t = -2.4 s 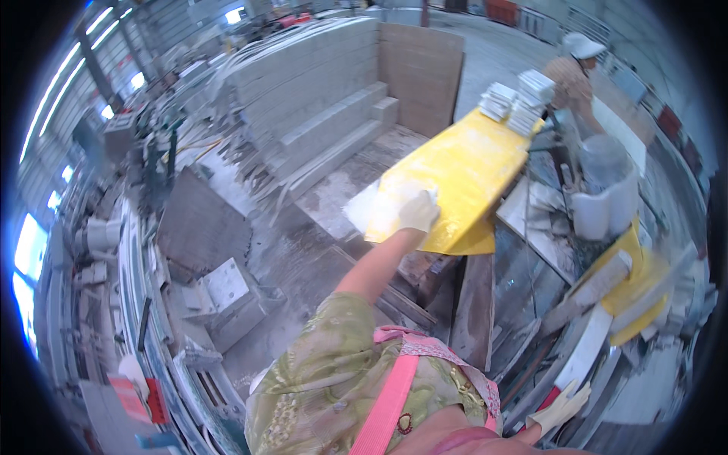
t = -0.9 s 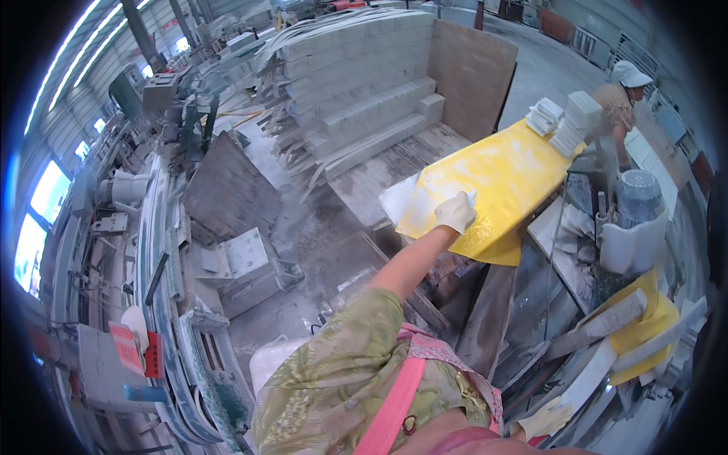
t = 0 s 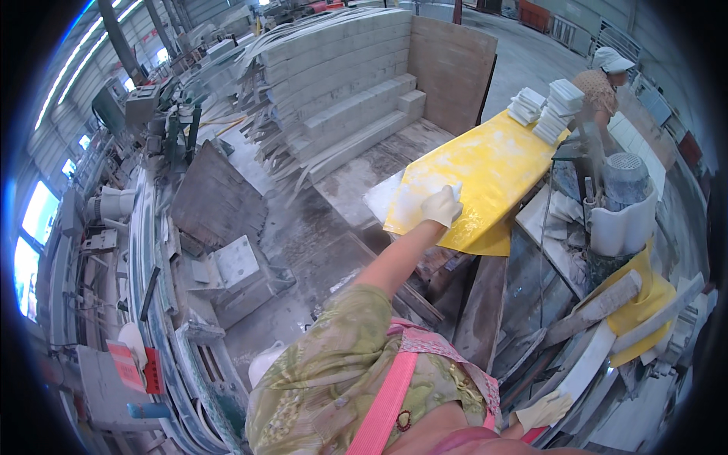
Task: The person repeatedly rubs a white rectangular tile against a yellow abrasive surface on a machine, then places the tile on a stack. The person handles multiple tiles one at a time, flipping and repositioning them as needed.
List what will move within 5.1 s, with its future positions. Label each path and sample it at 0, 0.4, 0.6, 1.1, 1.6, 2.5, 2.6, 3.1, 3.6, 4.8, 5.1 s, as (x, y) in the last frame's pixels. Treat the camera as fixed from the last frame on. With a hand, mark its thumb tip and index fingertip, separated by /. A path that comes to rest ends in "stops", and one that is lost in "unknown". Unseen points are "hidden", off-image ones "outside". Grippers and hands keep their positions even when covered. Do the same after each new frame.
small stack of white tiles: (452, 193) (452, 193) (452, 193) (452, 192) (452, 191) (453, 192) (453, 193) (440, 194) (435, 199) (441, 205) (450, 211)
white square tile: hidden hidden hidden hidden hidden hidden hidden hidden (531, 424) (577, 384) (508, 251)
left hand: (458, 203)/(447, 197) (458, 203)/(448, 197) (458, 203)/(447, 197) (457, 203)/(447, 196) (458, 203)/(447, 197) (459, 204)/(448, 197) (459, 204)/(448, 197) (446, 192)/(435, 185) (449, 191)/(440, 185) (455, 206)/(451, 190) (462, 203)/(451, 190)
right hand: (560, 391)/(569, 396) (559, 395)/(566, 400) (562, 398)/(565, 400) (564, 398)/(559, 405) (563, 402)/(556, 409) (560, 408)/(551, 416) (557, 409)/(550, 416) (513, 435)/(544, 424) (521, 426)/(546, 417) (572, 380)/(574, 387) (517, 258)/(509, 254)

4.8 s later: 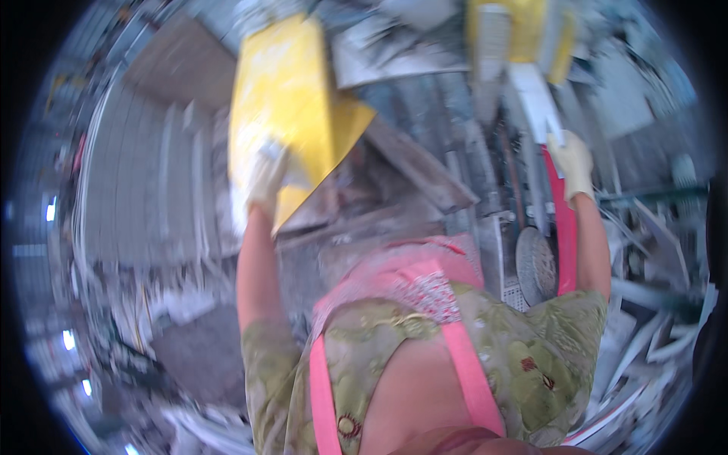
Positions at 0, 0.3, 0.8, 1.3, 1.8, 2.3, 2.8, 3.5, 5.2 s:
small stack of white tiles: (281, 162) (291, 156) (276, 153) (269, 160) (281, 161) (282, 163) (272, 173) (280, 163) (281, 161)
white square tile: (551, 132) (359, 125) (295, 166) (288, 162) hidden hidden hidden hidden hidden
white square tile: hidden hidden (560, 145) (560, 145) (560, 145) (560, 145) (560, 145) (560, 145) (562, 173)
white square tile: hidden hidden hidden hidden hidden hidden (519, 81) (544, 125) (551, 139)
left hand: (288, 149)/(274, 142) (288, 141)/(273, 143) (284, 137)/(284, 142) (276, 148)/(268, 151) (282, 146)/(268, 150) (280, 149)/(263, 154) (268, 157)/(245, 163) (279, 145)/(267, 149) (280, 147)/(268, 149)
right hand: (543, 134)/(551, 135) (372, 121)/(365, 124) (293, 197)/(290, 143) (282, 187)/(289, 149) (448, 119)/(454, 115) (517, 92)/(536, 90) (507, 85)/(530, 78) (550, 151)/(558, 140) (545, 182)/(557, 154)

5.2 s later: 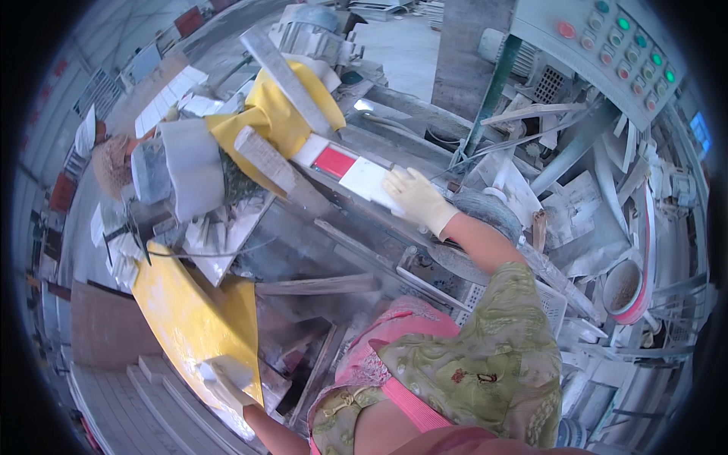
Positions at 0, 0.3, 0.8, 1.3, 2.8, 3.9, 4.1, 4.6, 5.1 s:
white square tile: (395, 193) (335, 215) (221, 345) hidden hidden hidden hidden hidden hidden
white square tile: (363, 176) (363, 176) (363, 176) (363, 176) (220, 349) hidden hidden hidden hidden
left hand: (213, 364)/(210, 369) (220, 350)/(215, 352) (213, 359)/(216, 367) (225, 349)/(215, 362) (218, 351)/(216, 362) (238, 360)/(207, 385) (233, 369)/(221, 391) (234, 365)/(234, 383) (228, 389)/(224, 372)
right hand: (398, 207)/(383, 180) (330, 213)/(342, 206) (223, 353)/(226, 340) (259, 340)/(242, 321) (222, 355)/(218, 346) (203, 366)/(201, 362) (215, 358)/(210, 356) (253, 387)/(237, 370) (237, 363)/(231, 360)

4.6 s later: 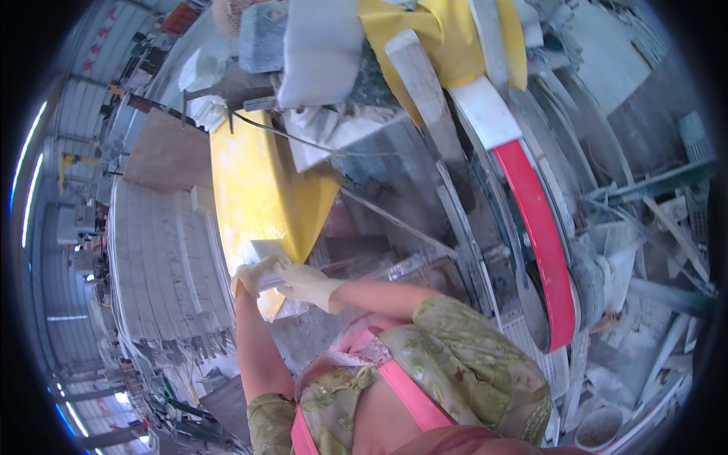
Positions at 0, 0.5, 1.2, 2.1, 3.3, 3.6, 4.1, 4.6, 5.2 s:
small stack of white tiles: (267, 264) (260, 272) (256, 277) (183, 169) (198, 92) (189, 100) stops
left hand: (275, 258)/(266, 271) (256, 281)/(260, 264) (247, 284)/(266, 270) (178, 170)/(193, 165) (186, 88)/(194, 95) (217, 195)/(228, 203) (232, 288)/(236, 285) (257, 304)/(269, 306) (266, 280)/(277, 276)
right hand: (281, 287)/(275, 263) (277, 264)/(274, 256) (301, 242)/(303, 228) (244, 211)/(243, 192) (240, 214)/(240, 196) (240, 211)/(241, 193) (233, 203)/(236, 192) (435, 331)/(441, 318) (503, 345)/(507, 335)

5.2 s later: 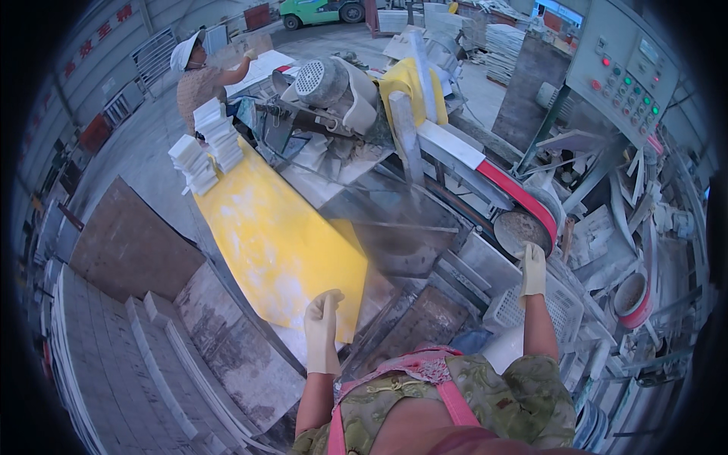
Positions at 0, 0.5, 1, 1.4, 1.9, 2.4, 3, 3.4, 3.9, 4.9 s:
left hand: (330, 295)/(336, 292) (321, 267)/(303, 257) (309, 269)/(291, 265) unknown
right hand: (527, 248)/(523, 247) (487, 192)/(488, 182) (474, 181)/(480, 167) (477, 179)/(479, 168) (478, 178)/(481, 166) (481, 178)/(482, 168) stops

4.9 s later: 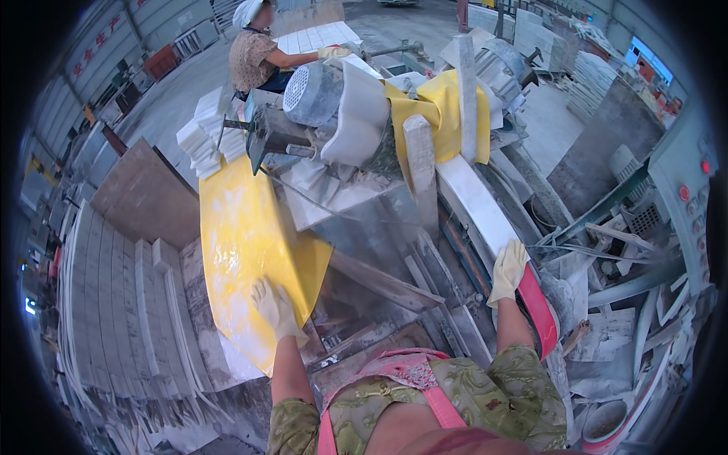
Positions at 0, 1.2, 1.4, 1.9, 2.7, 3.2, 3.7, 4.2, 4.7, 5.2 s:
right hand: (504, 249)/(511, 240) (509, 251)/(515, 246) (508, 257)/(513, 250) (508, 257)/(517, 250) (514, 263)/(520, 256) (512, 270)/(522, 259) (515, 271)/(525, 262) (524, 307)/(526, 273) (525, 292)/(530, 266) (506, 281)/(513, 250)

